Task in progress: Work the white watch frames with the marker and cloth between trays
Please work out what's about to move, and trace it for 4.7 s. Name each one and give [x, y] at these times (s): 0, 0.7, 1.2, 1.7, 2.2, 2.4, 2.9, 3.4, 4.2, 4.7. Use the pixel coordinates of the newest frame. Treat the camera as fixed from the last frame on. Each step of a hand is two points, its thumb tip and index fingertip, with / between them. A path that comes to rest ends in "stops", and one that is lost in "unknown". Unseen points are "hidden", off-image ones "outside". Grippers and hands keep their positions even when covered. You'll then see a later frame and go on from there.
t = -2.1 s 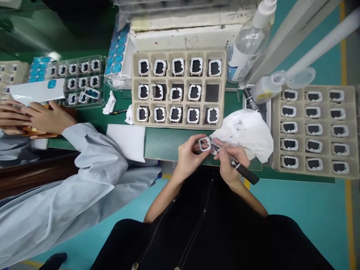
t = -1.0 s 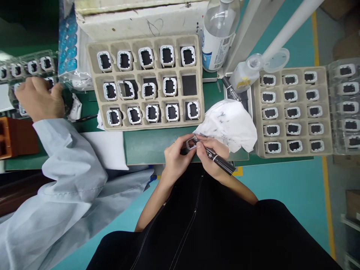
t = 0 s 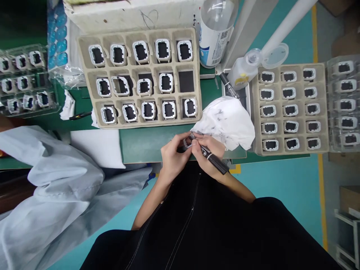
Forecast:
black marker pen: [211, 158] [210, 159] [214, 157] [213, 156] [215, 158] [218, 161] [217, 164] [216, 163] [212, 157] [217, 161]
left hand: [192, 142]/[191, 134] [193, 141]/[190, 135] [195, 143]/[190, 133] [194, 144]/[191, 134] [198, 145]/[191, 133] [199, 146]/[191, 133] [196, 147]/[192, 132] [195, 148]/[192, 131] [195, 144]/[191, 131] [199, 147]/[191, 132]
right hand: [193, 141]/[191, 147] [192, 142]/[190, 146] [194, 143]/[195, 148] [194, 139]/[194, 146] [196, 143]/[196, 149] [197, 145]/[198, 148] [198, 149]/[197, 151] [196, 148]/[196, 151] [194, 141]/[194, 147] [196, 144]/[199, 147]

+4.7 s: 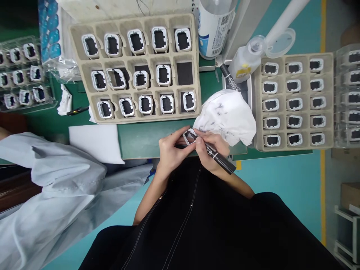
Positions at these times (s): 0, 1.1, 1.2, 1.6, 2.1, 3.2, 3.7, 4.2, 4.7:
white watch frame: [190, 137] [182, 125] [187, 93] [186, 73] stops
white watch frame: [91, 45] [91, 45] [91, 45] [91, 45] [91, 45] [94, 41] [122, 80] [191, 132] [192, 134]
black marker pen: [216, 156] [233, 150] [233, 150] [232, 149] [233, 150] [232, 149] [232, 150] [219, 152] [217, 151]
left hand: [198, 142]/[190, 128] [196, 136]/[183, 109] [196, 112]/[185, 82] [181, 74]/[177, 54] [143, 80]/[150, 82] [109, 56]/[101, 45] [142, 94]/[121, 67] [196, 137]/[190, 125] [196, 138]/[193, 128]
right hand: [195, 139]/[198, 143] [224, 135]/[224, 136] [224, 135]/[224, 136] [223, 134]/[223, 136] [221, 133]/[222, 136] [219, 133]/[220, 136] [218, 133]/[219, 138] [202, 138]/[204, 140] [198, 136]/[198, 139]

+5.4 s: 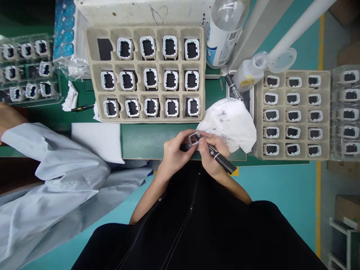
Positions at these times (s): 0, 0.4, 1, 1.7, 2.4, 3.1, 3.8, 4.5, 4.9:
black marker pen: [218, 156] [213, 161] [215, 159] [215, 159] [215, 158] [215, 158] [215, 158] [219, 160] [222, 162]
left hand: [195, 142]/[196, 133] [195, 142]/[196, 133] [195, 143]/[195, 133] [196, 142]/[193, 133] [196, 143]/[193, 133] [196, 143]/[193, 133] [196, 142]/[193, 134] [200, 147]/[192, 132] [201, 149]/[193, 131]

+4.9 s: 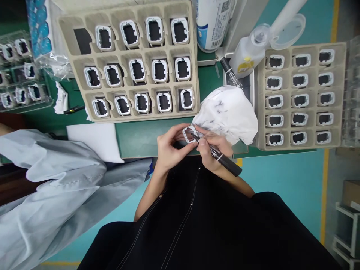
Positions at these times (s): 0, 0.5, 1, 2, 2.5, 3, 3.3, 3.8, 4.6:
white watch frame: [190, 134] [190, 134] [190, 133] [187, 138] [198, 139] [196, 138] [198, 142] [186, 142] [193, 151]
black marker pen: [220, 157] [218, 155] [219, 158] [233, 138] [274, 155] [304, 160] [271, 155] [257, 163] [235, 172]
stained white cloth: [228, 113] [228, 113] [228, 113] [222, 115] [224, 119] [225, 117] [225, 118] [225, 121] [225, 123]
left hand: [199, 144]/[190, 126] [196, 141]/[189, 124] [198, 142]/[190, 125] [199, 148]/[186, 127] [208, 149]/[200, 131] [203, 144]/[196, 130] [204, 148]/[197, 135] [197, 149]/[183, 132] [201, 164]/[192, 141]
right hand: [199, 140]/[201, 144] [195, 138]/[198, 141] [197, 141]/[199, 144] [222, 133]/[220, 127] [255, 142]/[267, 141] [293, 144]/[304, 144] [245, 145]/[269, 141] [235, 149]/[245, 149] [214, 163]/[209, 171]

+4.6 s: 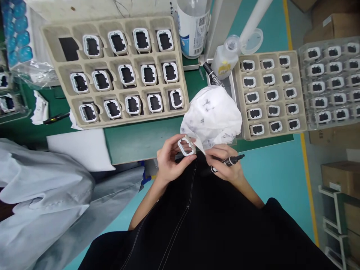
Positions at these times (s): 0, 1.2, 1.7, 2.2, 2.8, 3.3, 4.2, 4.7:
white watch frame: [187, 146] [194, 164] [193, 164] [186, 147] [187, 145] [188, 144] [189, 143] [188, 137]
black marker pen: [228, 162] [222, 155] [242, 145] [247, 93] [252, 49] [252, 49] [248, 52] [244, 48]
stained white cloth: [213, 117] [214, 117] [215, 113] [221, 107] [223, 104] stops
left hand: [196, 158]/[185, 137] [203, 173]/[191, 152] [204, 176]/[193, 151] [196, 157]/[185, 137] [196, 153]/[186, 135] [196, 152]/[187, 134] [196, 150]/[188, 134] [194, 144]/[188, 130]
right hand: [207, 157]/[204, 164] [208, 154]/[203, 153] [227, 137]/[235, 134] unknown

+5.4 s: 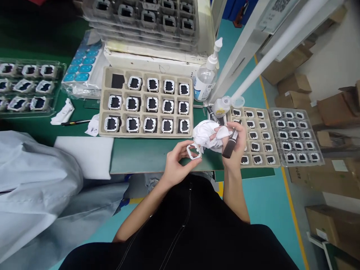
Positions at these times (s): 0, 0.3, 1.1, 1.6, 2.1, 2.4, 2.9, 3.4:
white watch frame: [194, 151] [209, 147] [210, 151] [212, 150] [217, 156] [216, 156] [211, 151] [211, 150]
black marker pen: [231, 143] [232, 148] [233, 149] [238, 151] [240, 147] [243, 146] [239, 146] [238, 150]
left hand: [202, 159]/[194, 144] [218, 158]/[210, 140] [218, 164]/[212, 140] [220, 164]/[214, 141] [225, 167]/[218, 147] [224, 166]/[216, 148] [221, 162]/[212, 145] [221, 159]/[210, 143]
right hand: [221, 131]/[225, 126] [219, 137]/[227, 137] [223, 141]/[230, 137] [227, 138]/[234, 141] [233, 131]/[236, 138] [233, 130]/[235, 137] [224, 137]/[230, 137] [225, 143]/[233, 143]

